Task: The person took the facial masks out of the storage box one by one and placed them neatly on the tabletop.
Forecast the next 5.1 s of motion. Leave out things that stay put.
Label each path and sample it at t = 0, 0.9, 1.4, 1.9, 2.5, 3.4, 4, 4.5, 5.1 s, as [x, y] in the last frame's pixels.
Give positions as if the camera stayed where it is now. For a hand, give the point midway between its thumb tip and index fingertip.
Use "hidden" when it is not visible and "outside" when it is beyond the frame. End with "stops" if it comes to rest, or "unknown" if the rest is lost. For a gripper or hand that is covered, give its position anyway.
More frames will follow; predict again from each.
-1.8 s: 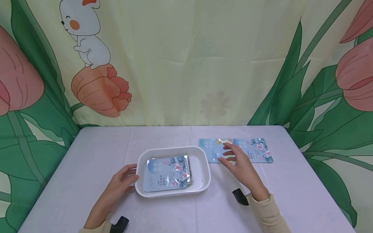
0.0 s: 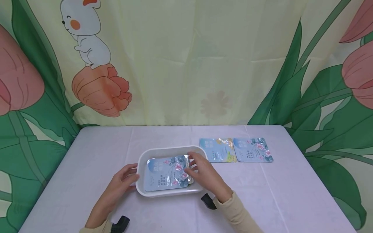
blue floral facial mask packet: [168, 173] [167, 173] [167, 174] [165, 175] [166, 174] [170, 173] [173, 170] [180, 166] [192, 161]
right hand: [188, 163] [183, 168] [181, 168] [179, 168] [181, 165] [185, 165] [189, 160] [198, 157] [212, 154]

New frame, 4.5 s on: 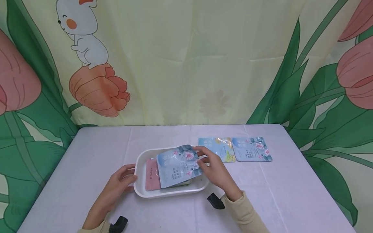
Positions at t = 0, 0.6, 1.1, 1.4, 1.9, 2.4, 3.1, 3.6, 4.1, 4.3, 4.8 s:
blue floral facial mask packet: [179, 166] [191, 161] [201, 158] [205, 157] [211, 155] [219, 154] [230, 154] [234, 156] [232, 160] [231, 163] [228, 168]
right hand: [197, 157] [210, 154] [219, 152] [224, 151] [231, 149] [238, 149] [250, 149] [254, 151] [252, 155] [250, 157] [246, 162]

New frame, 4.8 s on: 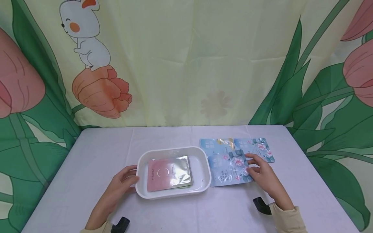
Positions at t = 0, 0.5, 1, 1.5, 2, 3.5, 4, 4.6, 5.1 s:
blue floral facial mask packet: [230, 169] [229, 172] [227, 175] stops
right hand: [249, 164] [248, 168] [244, 173] [244, 173] [239, 165] [202, 159] [194, 163] [189, 165] [187, 167]

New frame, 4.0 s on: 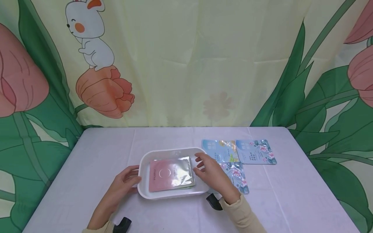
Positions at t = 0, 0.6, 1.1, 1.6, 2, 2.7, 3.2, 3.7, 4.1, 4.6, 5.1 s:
right hand: [196, 164] [191, 166] [189, 168] [189, 170] [188, 170] [187, 167] [184, 170] [184, 169] [186, 167] [188, 167] [194, 164]

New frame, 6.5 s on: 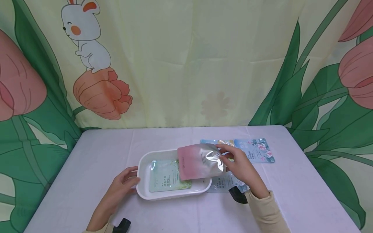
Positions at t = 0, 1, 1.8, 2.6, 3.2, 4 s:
pink and silver facial mask packet: [201, 162] [217, 157] [227, 155] [238, 154] [246, 158] [256, 165]
right hand: [219, 153] [236, 150] [248, 147] [260, 146] [267, 150] [277, 158]

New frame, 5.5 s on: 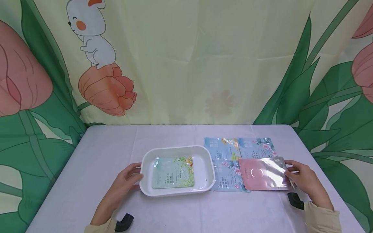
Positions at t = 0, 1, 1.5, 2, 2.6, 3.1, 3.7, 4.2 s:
right hand: [288, 168] [284, 163] [275, 156] [259, 151] [238, 152] [225, 151] [211, 155] [203, 159]

